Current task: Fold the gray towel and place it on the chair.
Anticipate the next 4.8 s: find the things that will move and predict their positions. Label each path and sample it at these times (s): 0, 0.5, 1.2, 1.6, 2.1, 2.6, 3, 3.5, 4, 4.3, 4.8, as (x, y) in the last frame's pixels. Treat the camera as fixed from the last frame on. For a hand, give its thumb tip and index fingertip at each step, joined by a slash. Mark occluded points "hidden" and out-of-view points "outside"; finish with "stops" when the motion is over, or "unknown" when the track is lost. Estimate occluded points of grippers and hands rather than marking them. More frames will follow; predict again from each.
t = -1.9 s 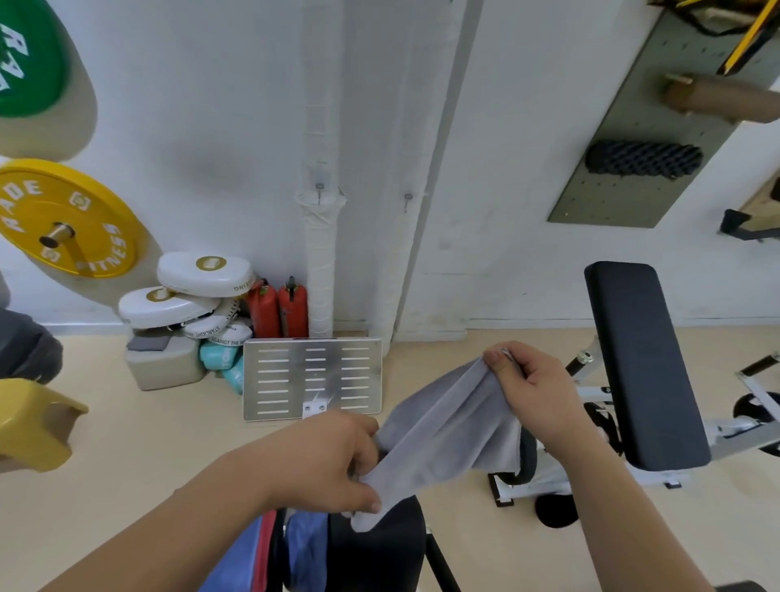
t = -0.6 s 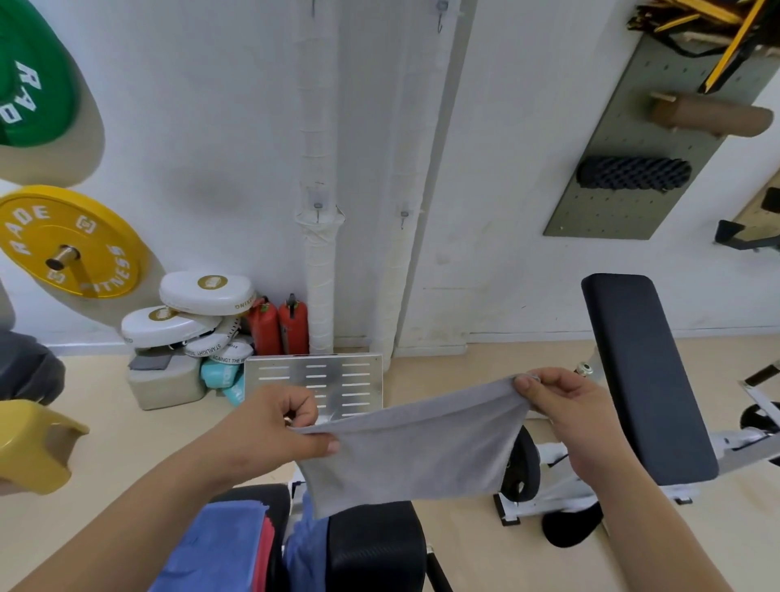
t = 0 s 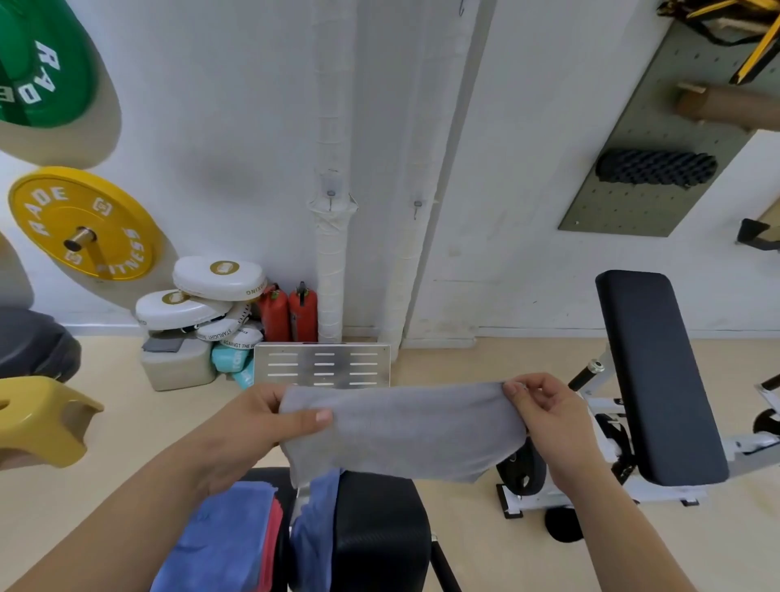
gray towel: (405, 430) (380, 456) (386, 502) (371, 502) (396, 478) (299, 519) (229, 536) (211, 550) (208, 525) (216, 527) (216, 528)
blue towel: (316, 531) (316, 531) (316, 531) (316, 531) (316, 531) (316, 531) (316, 531) (316, 531) (316, 531) (316, 531) (236, 468)
left hand: (338, 417)/(338, 415) (355, 407)/(346, 446) (383, 455)/(403, 462) (373, 431)/(392, 422) (325, 513)/(316, 520) (222, 464)/(218, 480) (225, 483)/(238, 478) (187, 529)/(178, 504) (175, 509)/(176, 519) (178, 518)/(179, 486) (197, 568)/(214, 526)
right hand: (509, 385)/(506, 388) (429, 414)/(429, 420) (398, 447)/(387, 467) (382, 439)/(371, 424) (457, 385)/(470, 415) (373, 450)/(375, 469) (238, 495)/(239, 504) (220, 507)/(221, 504) (236, 484)/(243, 483) (241, 524)/(258, 486) (309, 510)/(317, 505)

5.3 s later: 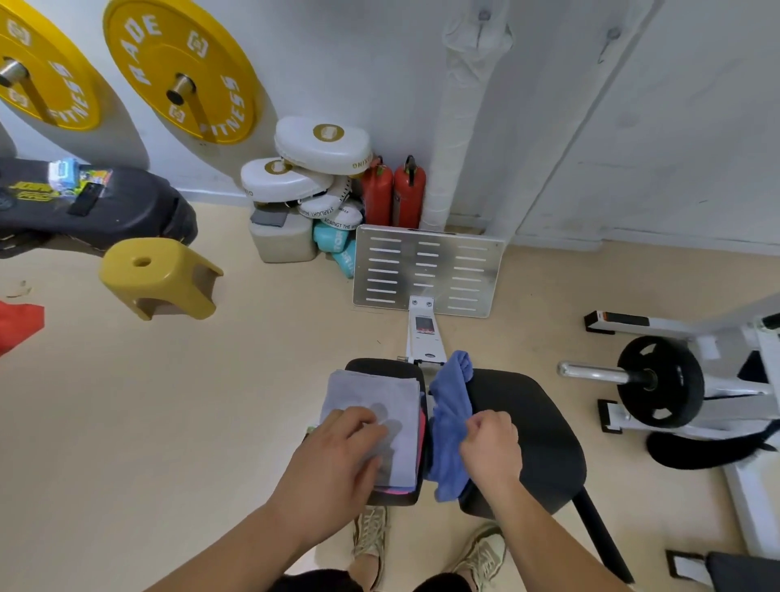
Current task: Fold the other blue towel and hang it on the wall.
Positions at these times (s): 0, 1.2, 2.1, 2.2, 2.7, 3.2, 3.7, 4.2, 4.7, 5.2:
blue towel: (448, 425) outside hidden hidden hidden outside hidden outside outside hidden
left hand: (372, 460)/(383, 441) outside outside outside outside outside outside outside outside outside
right hand: (473, 431)/(470, 433) outside outside outside outside outside unknown

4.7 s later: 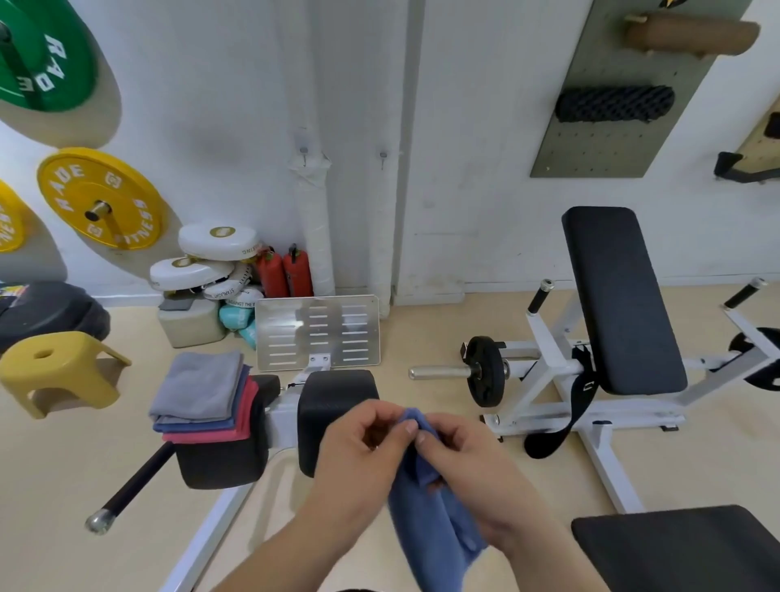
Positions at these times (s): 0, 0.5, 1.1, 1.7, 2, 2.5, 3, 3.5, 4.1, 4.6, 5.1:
blue towel: (427, 513) (401, 495) (419, 525) (425, 514) (418, 536) (404, 514) (421, 492) (424, 462) (443, 475) (475, 485) (464, 440)
left hand: (407, 425)/(413, 424) (395, 434)/(410, 426) (400, 450)/(428, 441) (413, 469)/(426, 460) (405, 478)/(416, 439) (390, 496)/(409, 471) (364, 473)/(383, 452) (367, 469)/(360, 471) (416, 455)/(412, 448) (426, 469)/(427, 465) (373, 457)/(350, 451)
right hand: (417, 433)/(408, 449) (428, 483)/(404, 444) (415, 451)/(431, 451) (424, 460)/(412, 461) (420, 475)/(418, 473) (423, 473)/(407, 478) (478, 397)/(473, 411) (463, 390)/(457, 398) (465, 397)/(457, 402) (506, 384)/(498, 389) (563, 364)/(552, 369)

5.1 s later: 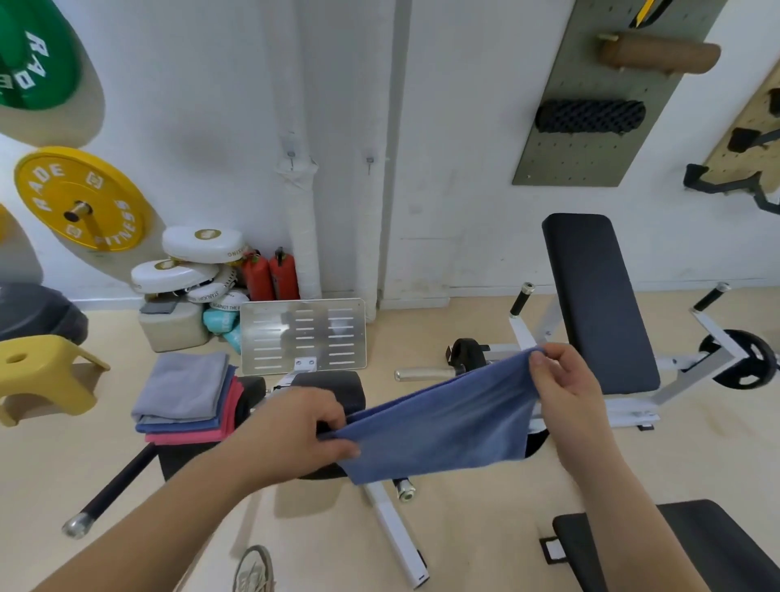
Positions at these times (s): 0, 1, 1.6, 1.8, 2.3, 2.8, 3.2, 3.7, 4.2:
blue towel: (445, 427) (229, 434) outside outside outside outside outside outside outside
left hand: (358, 446)/(336, 441) (97, 417)/(104, 434) outside outside outside outside outside outside outside
right hand: (537, 355)/(527, 360) (346, 349)/(342, 355) outside outside outside outside outside outside outside

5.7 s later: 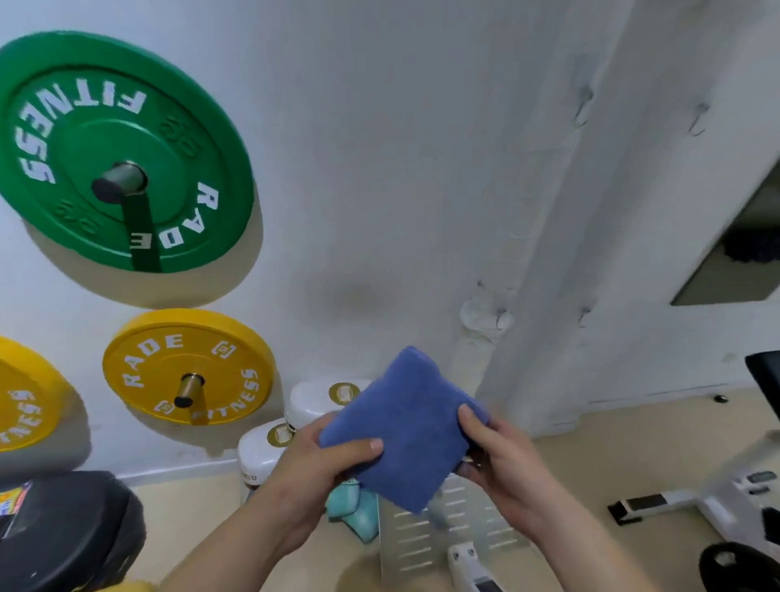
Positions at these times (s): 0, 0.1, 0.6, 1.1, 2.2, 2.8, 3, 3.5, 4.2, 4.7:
blue towel: (406, 427) (414, 388) (487, 215) (637, 9) outside outside outside outside outside outside
left hand: (386, 451)/(379, 424) (401, 392)/(392, 377) (482, 186)/(480, 180) outside outside outside outside outside outside outside
right hand: (458, 410)/(445, 411) (463, 390)/(467, 383) (505, 205)/(516, 201) outside outside outside outside outside outside outside

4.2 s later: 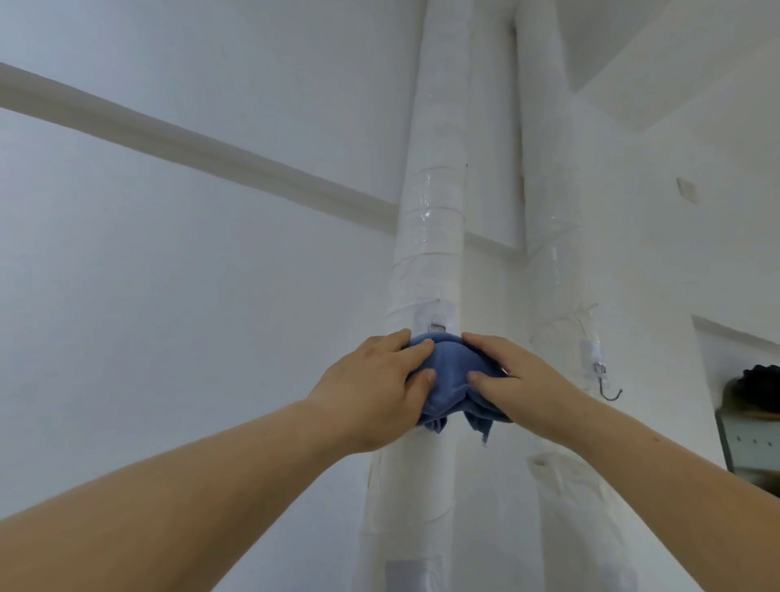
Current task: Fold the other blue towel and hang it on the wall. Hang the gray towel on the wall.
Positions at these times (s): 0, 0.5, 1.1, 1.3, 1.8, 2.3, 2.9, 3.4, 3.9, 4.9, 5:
left hand: (429, 366)/(436, 342) (402, 369)/(409, 345) unknown
right hand: (475, 376)/(449, 348) (489, 362)/(479, 343) outside unknown

